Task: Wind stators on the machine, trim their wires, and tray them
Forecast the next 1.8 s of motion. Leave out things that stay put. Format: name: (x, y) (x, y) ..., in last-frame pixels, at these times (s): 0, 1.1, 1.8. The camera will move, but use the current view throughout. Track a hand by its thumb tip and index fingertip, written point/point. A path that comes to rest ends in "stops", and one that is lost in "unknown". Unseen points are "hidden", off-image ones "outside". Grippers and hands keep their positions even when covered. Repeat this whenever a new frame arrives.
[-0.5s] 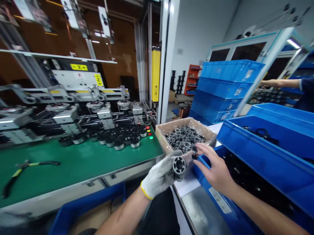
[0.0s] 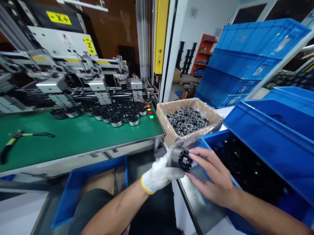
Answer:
black plastic end cap: (185, 161) (182, 164) (180, 165)
left hand: (185, 174)/(184, 144) (192, 187)/(186, 149) (186, 181)/(186, 152)
right hand: (191, 167)/(188, 155) (193, 168)/(184, 163) (188, 173)/(180, 165)

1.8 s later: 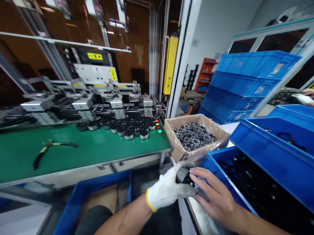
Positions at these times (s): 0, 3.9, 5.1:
silver stator core: (183, 175) (176, 177) (177, 174)
black plastic end cap: (189, 180) (173, 186) (172, 174)
black plastic end cap: hidden (303, 132) (186, 176)
left hand: (196, 195)/(194, 167) (182, 167)/(187, 162) (195, 196)/(185, 161)
right hand: (198, 188)/(189, 179) (303, 131)/(294, 128) (195, 182)/(186, 176)

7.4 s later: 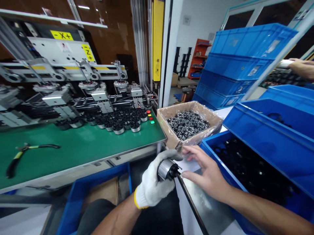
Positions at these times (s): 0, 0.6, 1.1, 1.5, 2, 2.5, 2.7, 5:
silver stator core: (164, 170) (180, 172) (195, 174) (180, 171) (179, 175) (180, 172) (179, 171) (82, 126)
black plastic end cap: (173, 172) (187, 172) (196, 173) (182, 163) (179, 168) (179, 164) (178, 164) hidden
left hand: (169, 183)/(175, 154) (202, 171)/(200, 150) (203, 174)/(198, 156) (189, 182)/(182, 153) (189, 191)/(185, 164) (187, 189)/(180, 153) (190, 191)/(180, 161) (188, 124)/(185, 120)
right hand: (180, 175)/(180, 151) (194, 149)/(195, 139) (196, 158)/(192, 148) (190, 173)/(183, 164) (188, 178)/(184, 168) (188, 174)/(185, 164) (188, 173)/(185, 164) (220, 160)/(219, 163)

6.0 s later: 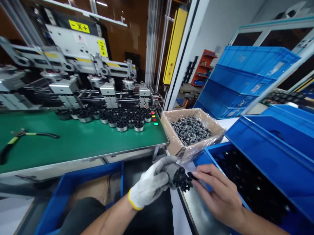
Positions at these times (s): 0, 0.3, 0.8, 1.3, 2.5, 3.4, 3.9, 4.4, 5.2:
silver stator core: (173, 174) (169, 165) (179, 177) (178, 177) (201, 193) hidden hidden (168, 170) (175, 174)
black plastic end cap: (184, 180) (191, 179) (188, 184) (187, 184) (202, 187) hidden hidden (164, 166) (170, 172)
left hand: (170, 179)/(175, 161) (173, 179)/(173, 154) (197, 210)/(183, 158) (190, 201)/(187, 165) (207, 194)/(206, 190) (208, 195)/(210, 191) unknown
right hand: (198, 177)/(192, 175) (200, 175)/(195, 172) (198, 179)/(190, 177) (199, 178)/(188, 179) (211, 163)/(205, 159) unknown

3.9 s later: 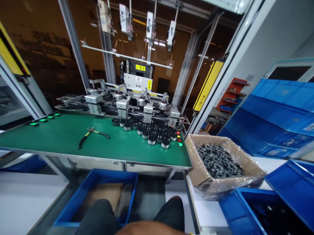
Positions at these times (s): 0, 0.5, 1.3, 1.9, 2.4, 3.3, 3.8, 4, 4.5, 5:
silver stator core: hidden (195, 196) (199, 204) (196, 203) (200, 203) (207, 205) (217, 222) (216, 216) (217, 216) (215, 214)
black plastic end cap: hidden (190, 189) (196, 200) (193, 199) hidden hidden hidden hidden hidden hidden
black plastic end cap: hidden hidden (215, 214) (210, 210) (226, 198) (214, 197) (221, 212) (220, 206) (224, 207) (219, 204)

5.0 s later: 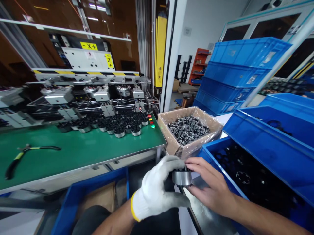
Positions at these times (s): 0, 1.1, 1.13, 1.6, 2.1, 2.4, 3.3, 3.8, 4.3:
silver stator core: (182, 178) (94, 132) stops
silver stator core: hidden hidden hidden hidden hidden hidden (166, 177) (170, 176) (166, 170)
left hand: (190, 200)/(183, 166) (97, 127)/(92, 126) (97, 127)/(93, 125) (185, 131)/(181, 126) (189, 139)/(189, 135) (194, 138)/(192, 135) (154, 165)/(169, 161) (165, 180)/(173, 163) (163, 172)/(170, 157)
right hand: (190, 177)/(185, 169) (207, 168)/(196, 160) (210, 162)/(201, 154) (212, 169)/(213, 174) (212, 170)/(212, 173) (212, 162)/(209, 167) (193, 177)/(181, 174) (187, 182)/(180, 180) (188, 179)/(183, 177)

